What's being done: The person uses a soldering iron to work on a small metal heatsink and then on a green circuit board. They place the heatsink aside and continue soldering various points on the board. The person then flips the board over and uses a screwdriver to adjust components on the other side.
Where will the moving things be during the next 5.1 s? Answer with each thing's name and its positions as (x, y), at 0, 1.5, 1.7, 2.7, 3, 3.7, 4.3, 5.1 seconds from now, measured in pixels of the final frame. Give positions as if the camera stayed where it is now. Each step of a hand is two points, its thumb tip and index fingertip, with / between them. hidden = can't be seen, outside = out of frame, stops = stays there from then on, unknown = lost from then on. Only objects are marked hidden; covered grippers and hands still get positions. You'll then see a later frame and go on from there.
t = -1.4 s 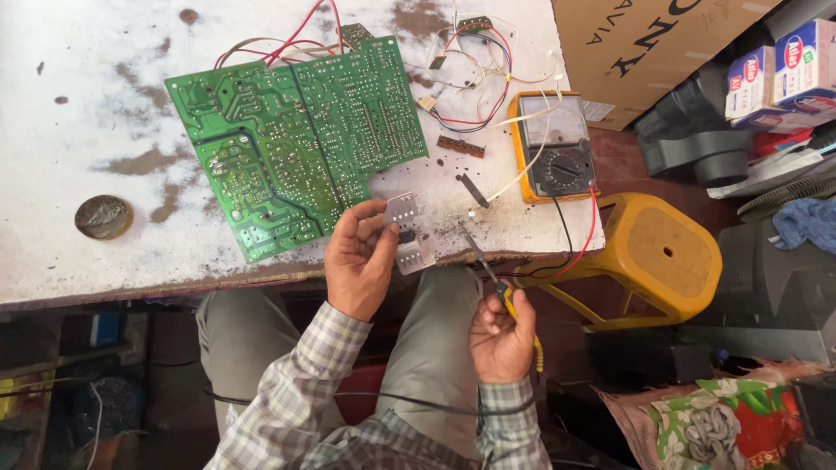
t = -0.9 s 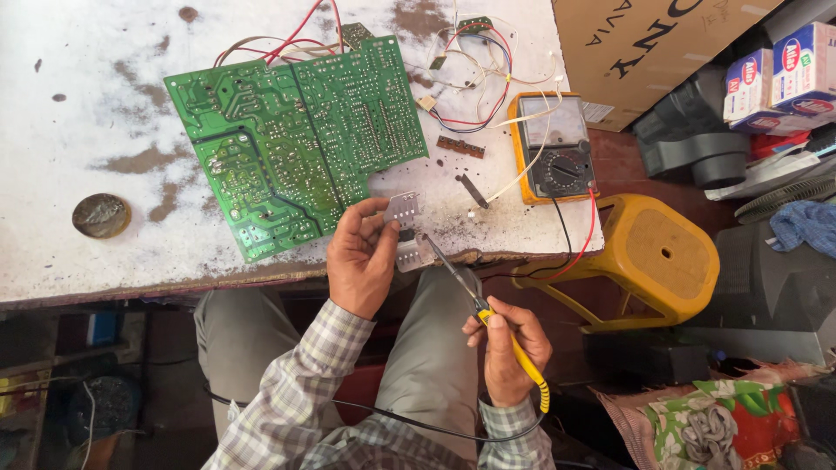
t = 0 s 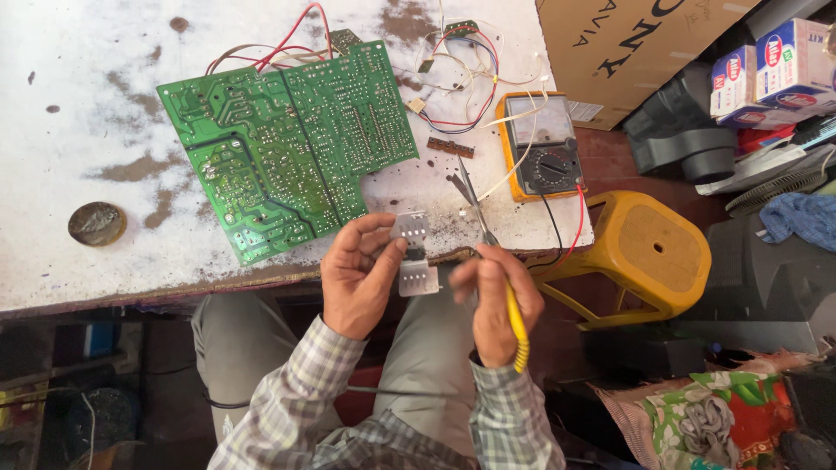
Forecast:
yellow soldering iron: (494, 251) (515, 284) (488, 309) (476, 316) (475, 318) (495, 288) (448, 276) (211, 220)
small metal heatsink: (414, 253) (403, 235) (404, 235) (406, 237) (407, 239) (401, 236) (427, 213) (458, 225)
left hand: (400, 244)/(392, 219) (390, 227)/(385, 205) (391, 227)/(385, 206) (393, 231)/(386, 207) (394, 232)/(387, 209) (388, 230)/(381, 209) (420, 222)/(410, 201) (447, 215)/(443, 195)
right hand: (487, 266)/(482, 246) (544, 311)/(529, 275) (498, 322)/(499, 302) (486, 322)/(485, 309) (483, 324)/(484, 309) (512, 286)/(499, 287) (476, 279)/(455, 261) (189, 221)/(207, 215)

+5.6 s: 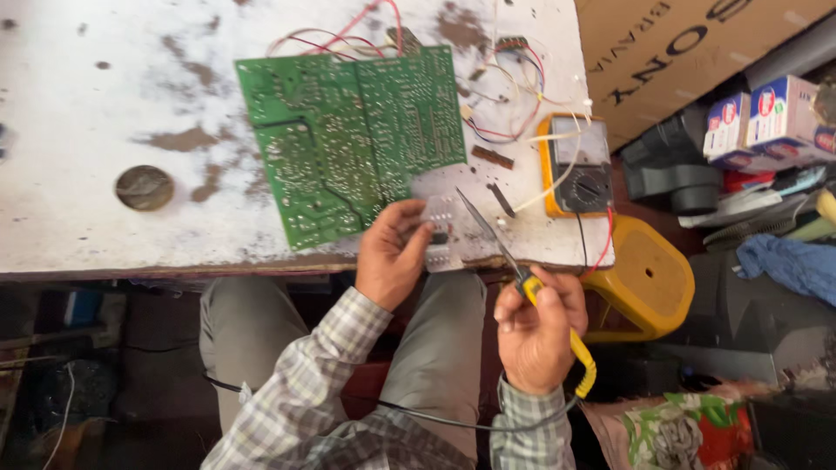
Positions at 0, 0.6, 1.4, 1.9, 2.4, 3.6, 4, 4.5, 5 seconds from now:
yellow soldering iron: (529, 283) (496, 316) (489, 320) (490, 321) (489, 322) (495, 324) (493, 323) (492, 321) (526, 313)
left hand: (428, 228)/(426, 209) (417, 223)/(414, 205) stops
right hand: (551, 292)/(538, 274) (505, 322)/(505, 308) (496, 328)/(500, 310) (497, 327)/(499, 311) (495, 328)/(498, 312) (504, 329)/(503, 314) (501, 329)/(501, 314) (502, 328)/(501, 313) (545, 314)/(528, 304)

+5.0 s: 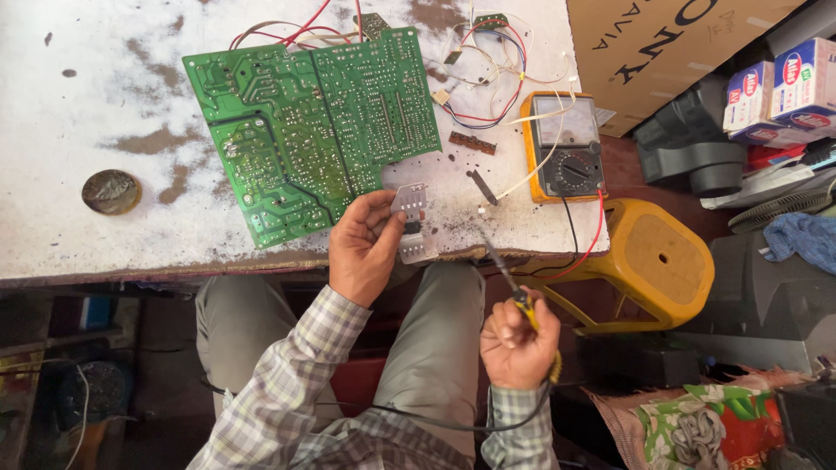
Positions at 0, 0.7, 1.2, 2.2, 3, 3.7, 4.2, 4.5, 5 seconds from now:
yellow soldering iron: (524, 304) (507, 303) (481, 281) (477, 281) (467, 284) (508, 287) (524, 333) (516, 348) (505, 348)
small metal heatsink: (414, 225) (413, 227) (412, 228) (412, 228) (412, 228) (415, 242) (424, 230) (416, 222) (414, 223)
left hand: (401, 217)/(398, 196) (401, 220)/(396, 198) (399, 219)/(396, 198) (399, 221)/(396, 198) (401, 221)/(398, 198) (411, 229)/(405, 210) (429, 260)/(426, 262) (414, 263)/(411, 263) (405, 278)/(401, 272)
right hand: (544, 305)/(526, 295) (520, 312)/(516, 291) (491, 288)/(489, 269) (486, 289)/(485, 272) (472, 292)/(475, 273) (528, 291)/(512, 281) (538, 344)/(537, 322) (528, 358)/(529, 340) (517, 356)/(516, 338)

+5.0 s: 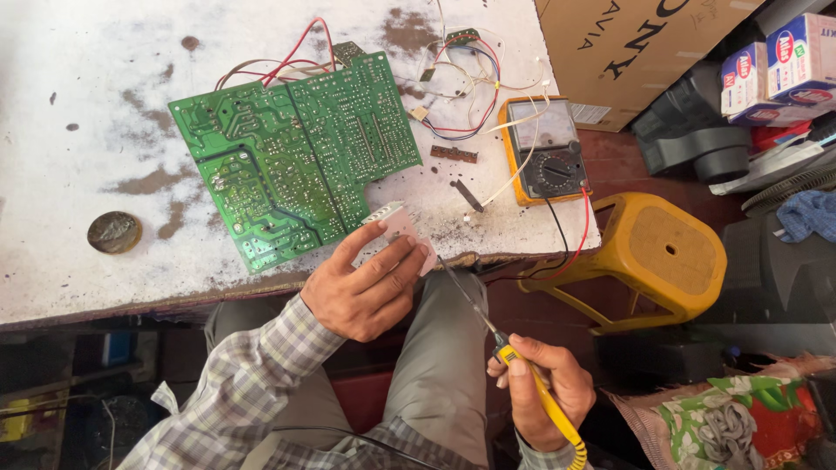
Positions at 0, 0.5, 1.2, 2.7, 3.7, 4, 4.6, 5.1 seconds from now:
yellow soldering iron: (507, 352) (486, 354) (508, 297) (482, 339) (519, 320) (508, 303) (513, 312) (491, 312)
left hand: (400, 291)/(395, 286) (390, 293)/(392, 279) (392, 273)/(384, 278) (409, 248)/(390, 228) (410, 251)/(383, 222) (405, 253)/(392, 218) (395, 234)/(405, 227) (402, 238)/(407, 229)
right hand: (519, 360)/(517, 342) (492, 359)/(497, 342) (522, 293)/(506, 286) (490, 347)/(492, 328) (536, 323)/(522, 311) (526, 297)/(510, 288) (530, 319)/(520, 298) (501, 319)/(499, 301)

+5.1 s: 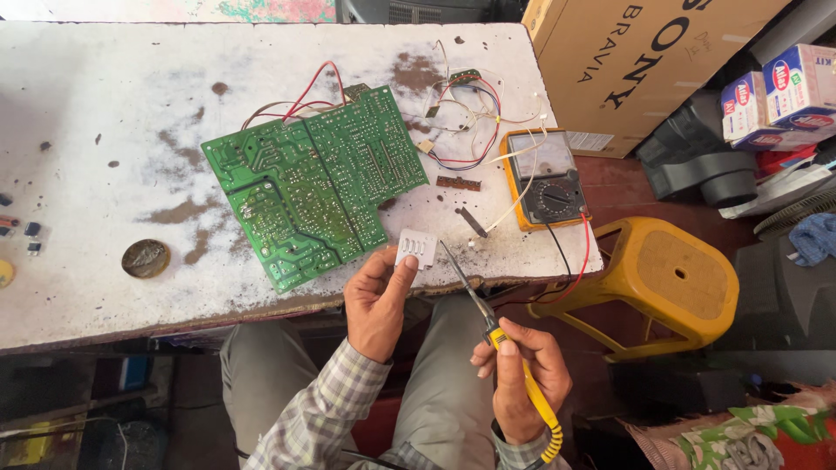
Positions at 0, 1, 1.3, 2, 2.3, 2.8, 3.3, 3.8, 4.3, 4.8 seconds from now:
yellow soldering iron: (498, 336) (505, 334) (499, 332) (497, 339) (492, 343) (525, 323) (530, 323) (507, 342) (505, 342) (497, 346)
small metal heatsink: (415, 251) (414, 272) (415, 272) (411, 273) (410, 274) (403, 275) (417, 266) stops
left hand: (410, 262)/(416, 254) (385, 252)/(405, 262) (387, 251)/(404, 265) (387, 251)/(399, 263) (387, 251)/(399, 264) (382, 253)/(394, 260) (397, 279)/(410, 253) (401, 272)/(412, 259) stops
right hand: (508, 343)/(506, 324) (518, 342)/(514, 320) (509, 341)/(507, 320) (507, 347)/(504, 327) (501, 348)/(499, 330) (544, 318)/(526, 307) (554, 324)/(533, 310) (516, 349)/(512, 331) (514, 348)/(510, 330) (502, 351)/(502, 335)

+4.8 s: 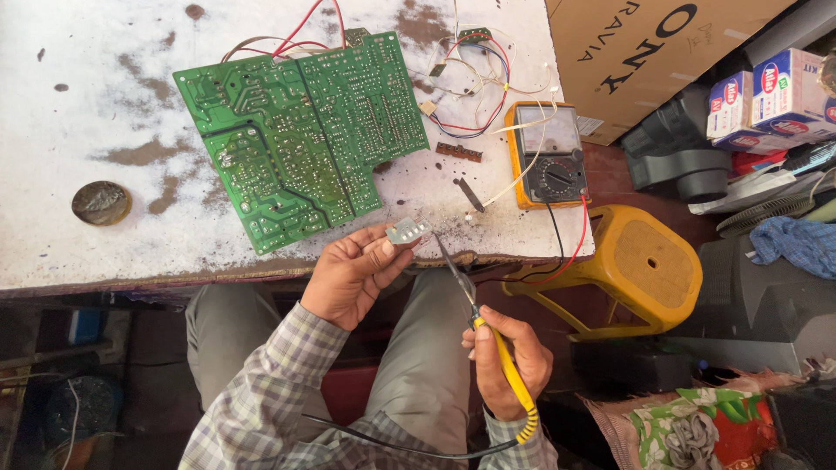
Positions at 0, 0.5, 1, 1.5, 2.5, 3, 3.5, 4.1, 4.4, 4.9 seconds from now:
yellow soldering iron: (479, 322) (504, 286) (492, 277) (379, 231) (351, 224) (367, 222) (489, 267) (511, 296) (472, 264) (226, 211)
small metal heatsink: (408, 234) (356, 264) (248, 257) (132, 228) (44, 165) (96, 122) (72, 118) (58, 115) stops
large green circuit board: (300, 136) (300, 136) (300, 136) (300, 136) (300, 136) (300, 136) (300, 136) (301, 136) (321, 143) (349, 136)
left hand: (388, 244)/(402, 230) (337, 266)/(353, 253) (232, 259)/(249, 273) (132, 240)/(155, 260) (62, 178)/(78, 190) (83, 137)/(103, 162) (59, 137)/(45, 144) (246, 203)/(260, 191) (294, 217)/(293, 212) (343, 226)/(332, 212)
right hand: (484, 328)/(486, 312) (522, 280)/(506, 290) (516, 274)/(494, 264) (389, 235)/(382, 218) (354, 226)/(352, 210) (376, 216)/(366, 209) (512, 259)/(490, 256) (534, 296)/(516, 288) (504, 270)/(481, 254) (216, 210)/(217, 195)

